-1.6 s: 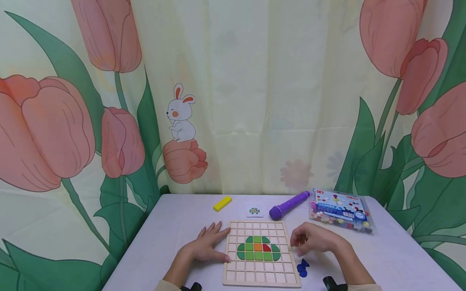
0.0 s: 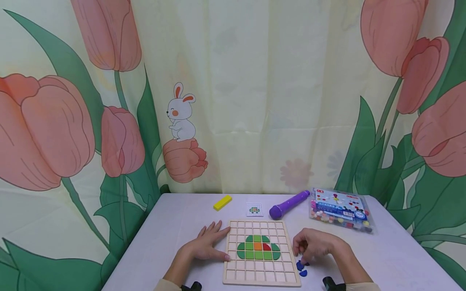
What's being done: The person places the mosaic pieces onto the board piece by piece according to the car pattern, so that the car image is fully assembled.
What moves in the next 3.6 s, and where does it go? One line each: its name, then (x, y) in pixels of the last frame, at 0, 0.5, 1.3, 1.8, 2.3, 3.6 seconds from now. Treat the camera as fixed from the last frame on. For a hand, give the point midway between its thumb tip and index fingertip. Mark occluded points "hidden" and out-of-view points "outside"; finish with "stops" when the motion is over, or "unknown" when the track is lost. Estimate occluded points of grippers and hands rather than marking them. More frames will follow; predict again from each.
blue semicircle mosaic piece: (301, 266) (300, 261) (299, 254) (298, 253) (292, 245) (254, 254)
right hand: (302, 261) (302, 261) (302, 255) (301, 254) (294, 243) (258, 255)

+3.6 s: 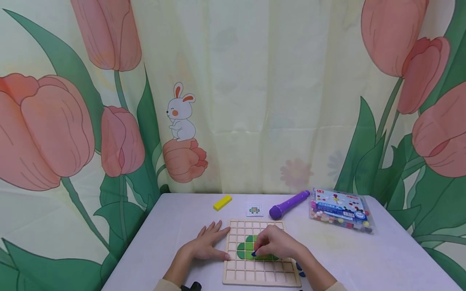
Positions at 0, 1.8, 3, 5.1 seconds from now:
blue semicircle mosaic piece: (254, 254) (250, 267) stops
blue semicircle mosaic piece: (299, 267) (299, 267) (299, 267) (296, 253)
right hand: (258, 256) (260, 254) (293, 248) (299, 255)

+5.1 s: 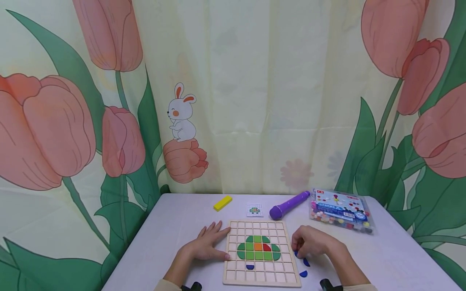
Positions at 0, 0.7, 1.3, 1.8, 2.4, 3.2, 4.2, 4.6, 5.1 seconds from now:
blue semicircle mosaic piece: (296, 253) (296, 253) (294, 243) (276, 231) (263, 236) (250, 248) (249, 261) stops
right hand: (300, 255) (299, 254) (296, 249) (277, 233) (265, 239) (253, 251) (251, 263) stops

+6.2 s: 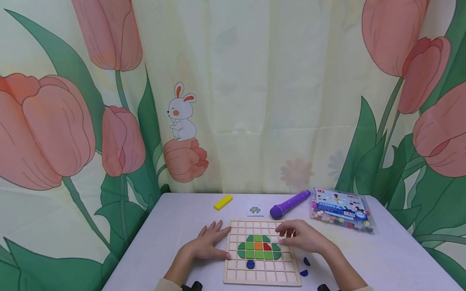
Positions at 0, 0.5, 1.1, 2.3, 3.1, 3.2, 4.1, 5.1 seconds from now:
blue semicircle mosaic piece: (304, 273) (304, 273) (304, 273) (298, 257) (297, 255) (297, 253) (297, 248) (280, 237)
right hand: (279, 239) (293, 251) (303, 267) (302, 260) (300, 258) (300, 256) (300, 251) (282, 241)

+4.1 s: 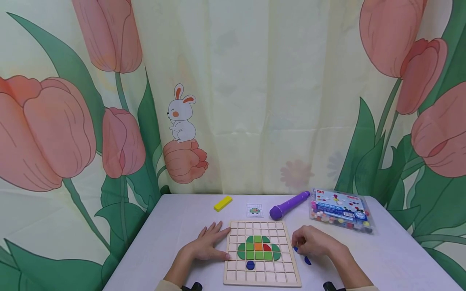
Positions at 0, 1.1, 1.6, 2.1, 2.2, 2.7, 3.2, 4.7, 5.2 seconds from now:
blue semicircle mosaic piece: (296, 249) (280, 238) (275, 252) (270, 267) stops
right hand: (299, 252) (281, 241) unknown

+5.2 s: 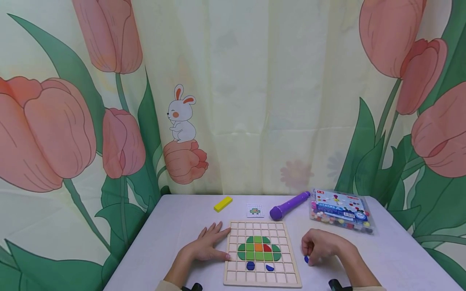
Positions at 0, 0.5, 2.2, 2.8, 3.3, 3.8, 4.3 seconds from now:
blue semicircle mosaic piece: (307, 259) (301, 254) (269, 257) (268, 262) (271, 263) (270, 265) hidden
right hand: (312, 262) (305, 257) (270, 257) (270, 262) (274, 266) (275, 266) unknown

